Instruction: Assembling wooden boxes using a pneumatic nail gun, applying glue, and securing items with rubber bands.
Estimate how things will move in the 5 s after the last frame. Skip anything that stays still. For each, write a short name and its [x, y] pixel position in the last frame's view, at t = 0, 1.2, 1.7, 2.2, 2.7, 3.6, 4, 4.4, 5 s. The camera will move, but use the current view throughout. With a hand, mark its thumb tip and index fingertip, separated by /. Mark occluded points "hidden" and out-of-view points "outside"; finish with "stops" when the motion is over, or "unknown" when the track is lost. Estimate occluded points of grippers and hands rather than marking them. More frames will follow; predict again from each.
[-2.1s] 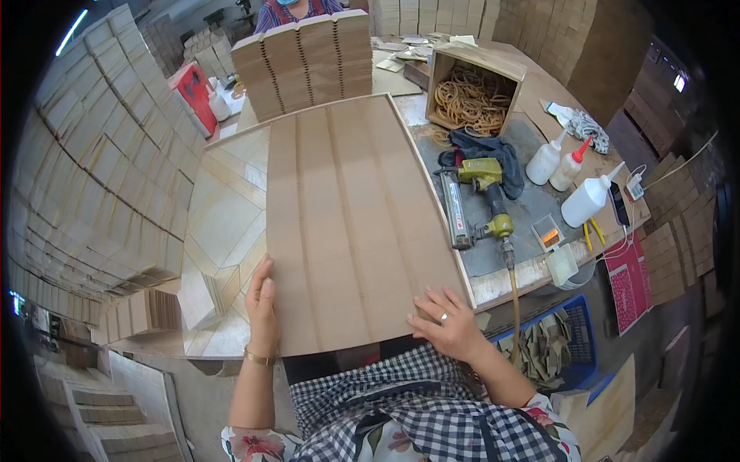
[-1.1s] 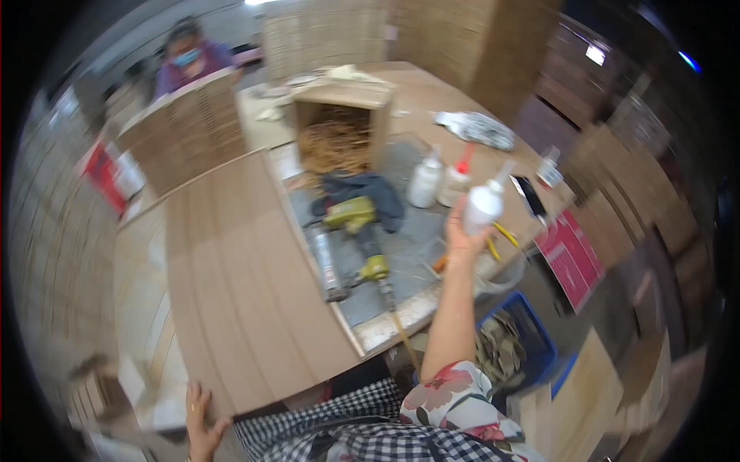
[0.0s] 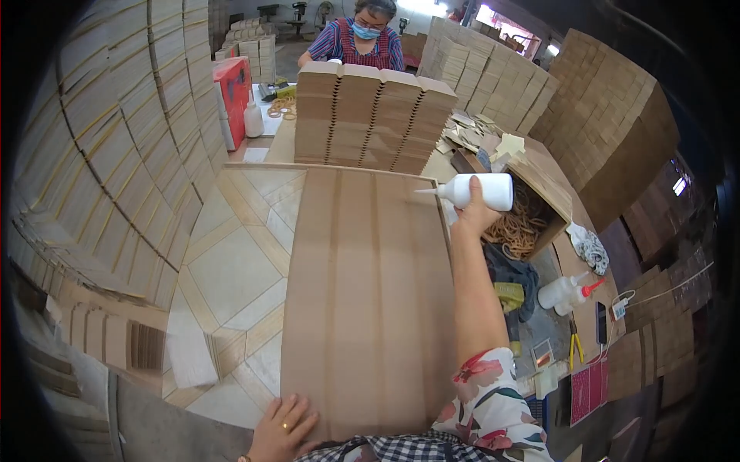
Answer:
large white glue bottle: [479, 192] [468, 212] [500, 340] [509, 432] [455, 203] [442, 217] [467, 367] [476, 437] [414, 200]
right hand: [471, 179]/[493, 191] [457, 203]/[487, 211] [496, 333]/[518, 328] [510, 433]/[530, 416] [444, 193]/[465, 201] [432, 211]/[459, 210] [469, 363]/[490, 349] [484, 433]/[499, 412] [409, 189]/[428, 193]

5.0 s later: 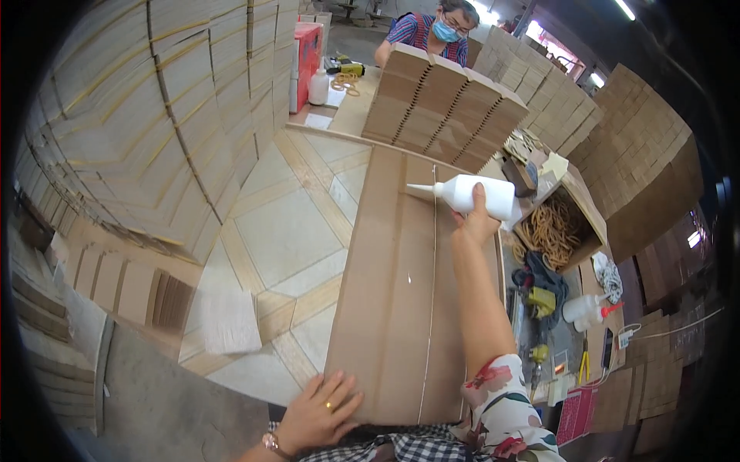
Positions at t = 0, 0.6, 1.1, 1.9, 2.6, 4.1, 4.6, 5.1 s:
large white glue bottle: [478, 196] [462, 160] [472, 237] [470, 392] [473, 317] [371, 245] [387, 198] [400, 166]
left hand: [353, 426]/[361, 397] [347, 424]/[361, 401] [357, 421]/[361, 394] [358, 414]/[361, 386] [326, 423]/[310, 383] [311, 415]/[303, 389] [309, 418]/[302, 394] [306, 421]/[299, 398]
right hand: [476, 185]/[488, 193] [453, 152]/[476, 164] [466, 231]/[491, 230] [466, 399]/[489, 379] [489, 327]/[479, 297] [361, 259]/[372, 231] [378, 204]/[385, 186] [391, 169]/[400, 155]

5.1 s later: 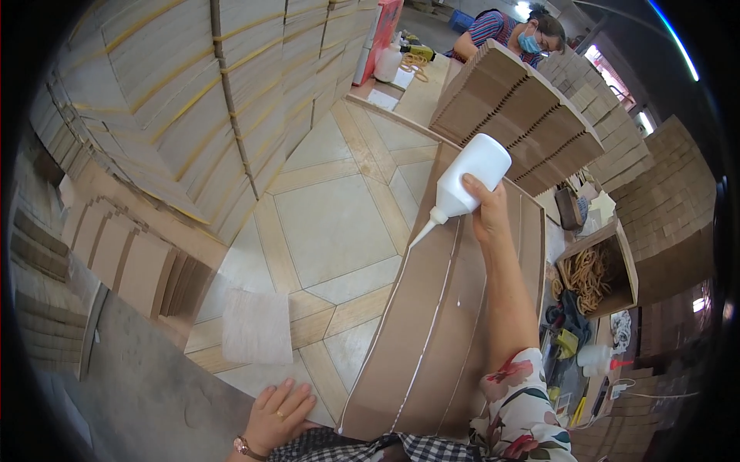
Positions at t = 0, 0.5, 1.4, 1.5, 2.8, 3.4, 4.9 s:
large white glue bottle: [472, 176] [486, 151] [499, 131] [500, 130] [586, 330] [582, 391] [597, 392]
left hand: [312, 424]/[311, 401] [311, 427]/[305, 403] [309, 431]/[307, 405] [309, 431]/[307, 405] [314, 412]/[306, 394] [329, 410]/[337, 416] [363, 422]/[362, 414]
right hand: [465, 178]/[472, 162] [477, 151]/[490, 141] [484, 126]/[513, 124] [484, 125]/[513, 124] [593, 330]/[588, 314] [585, 401]/[584, 382] [443, 438]/[442, 435]

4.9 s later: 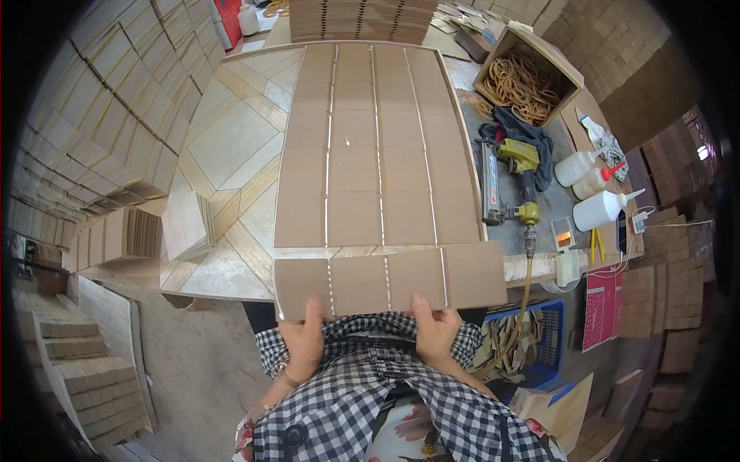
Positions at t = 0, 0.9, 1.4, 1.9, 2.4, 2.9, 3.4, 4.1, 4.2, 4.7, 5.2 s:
grooved wooden folding box panel: [387, 281] [387, 279] [373, 287] [374, 296] [376, 287] [384, 286] [385, 295] [383, 291] [382, 293] [398, 292] [377, 302]
yellow rubber band: hidden hidden hidden [481, 111] [363, 238] [386, 247] [386, 275] [382, 263] [383, 265] [402, 299] [368, 280]
left hand: [315, 298]/[317, 293] [364, 309]/[338, 264] [361, 334]/[350, 277] [360, 340]/[346, 287] [356, 284]/[336, 234] [338, 247]/[334, 257] [341, 265]/[341, 267] [342, 264]/[346, 246] [346, 272]/[350, 259] [363, 368]/[363, 259] [355, 351]/[344, 264]
right hand: [416, 299]/[416, 297] [401, 293]/[386, 257] [466, 264]/[467, 220] [479, 122]/[485, 122] [372, 233]/[370, 224] [442, 233]/[447, 224] [414, 272]/[414, 252] [424, 263]/[408, 254] [423, 279]/[410, 257] [429, 308]/[426, 238] [404, 266]/[379, 270]

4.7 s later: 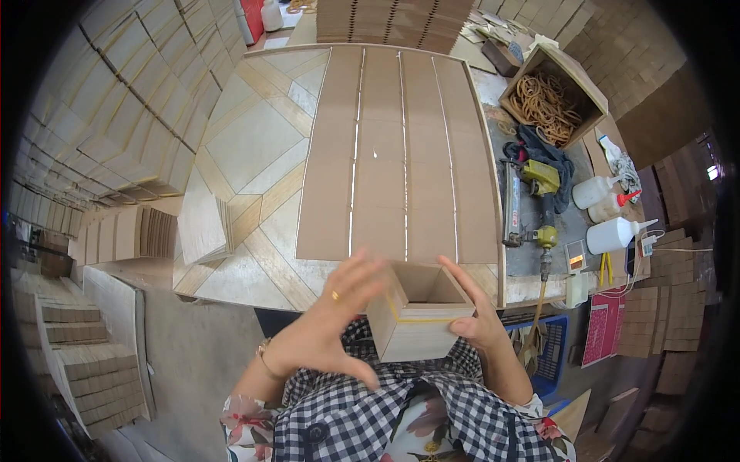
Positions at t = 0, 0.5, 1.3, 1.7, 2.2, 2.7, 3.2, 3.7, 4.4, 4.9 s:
grooved wooden folding box panel: [419, 312] [396, 318] [384, 310] [429, 314] [429, 314] [396, 301] [284, 172] [255, 120] stops
grooved wooden folding box panel: [404, 232] [404, 232] [404, 232] [404, 232] [404, 232] [404, 232] [404, 232] [404, 232] [407, 231] [405, 247]
yellow rubber band: [421, 316] [385, 293] hidden hidden hidden hidden hidden [259, 150] stops
tan rubber band: hidden hidden [546, 130] [449, 276] [398, 328] [393, 269] [284, 178] [250, 131] stops
tan rubber band: hidden hidden [544, 131] [469, 151] stops
left hand: [381, 384]/[390, 281] [372, 365]/[367, 280] [352, 289]/[346, 272] [458, 297]/[452, 265] [347, 326]/[346, 274] [352, 293]/[365, 271] [306, 221]/[238, 179] [289, 180]/[262, 161] [304, 262]/[310, 250] [330, 250]/[327, 238]
right hand: [448, 330]/[448, 257] [425, 285]/[398, 284] [546, 128]/[547, 127] [458, 270]/[453, 260] [448, 315]/[440, 279] [439, 271]/[417, 266] [498, 200]/[493, 193] [513, 161]/[517, 166] [464, 268]/[450, 262] [432, 266]/[428, 261]

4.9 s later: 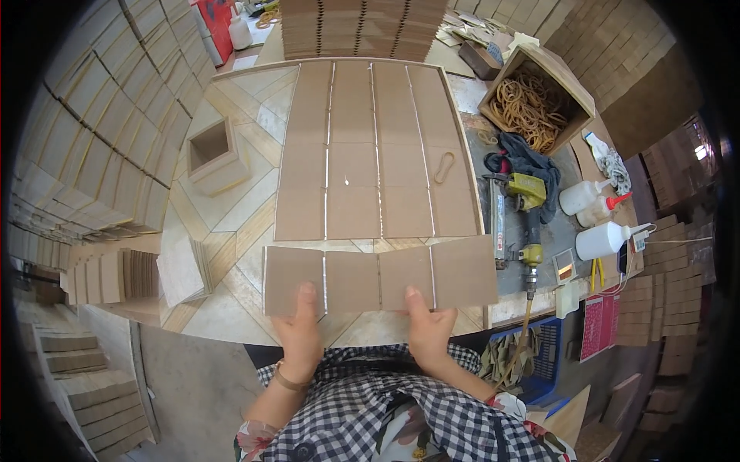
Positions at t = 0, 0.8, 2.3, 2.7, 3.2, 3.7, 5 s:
grooved wooden folding box panel: [380, 278] [403, 284] [386, 298] [387, 291] [376, 294] [372, 294] [377, 285]
yellow rubber band: hidden hidden hidden hidden hidden [539, 141] [371, 290]
left hand: [305, 286]/[302, 274] [341, 298]/[346, 296] [373, 314]/[336, 269] [385, 334]/[350, 286] [357, 333]/[339, 296] [350, 337]/[332, 297] [365, 299]/[355, 278]
right hand: [411, 293]/[407, 287] [460, 298]/[456, 288] [413, 305]/[424, 258] [410, 314]/[403, 263] [410, 330]/[425, 267] [533, 152]/[534, 153] [383, 282]/[382, 274]

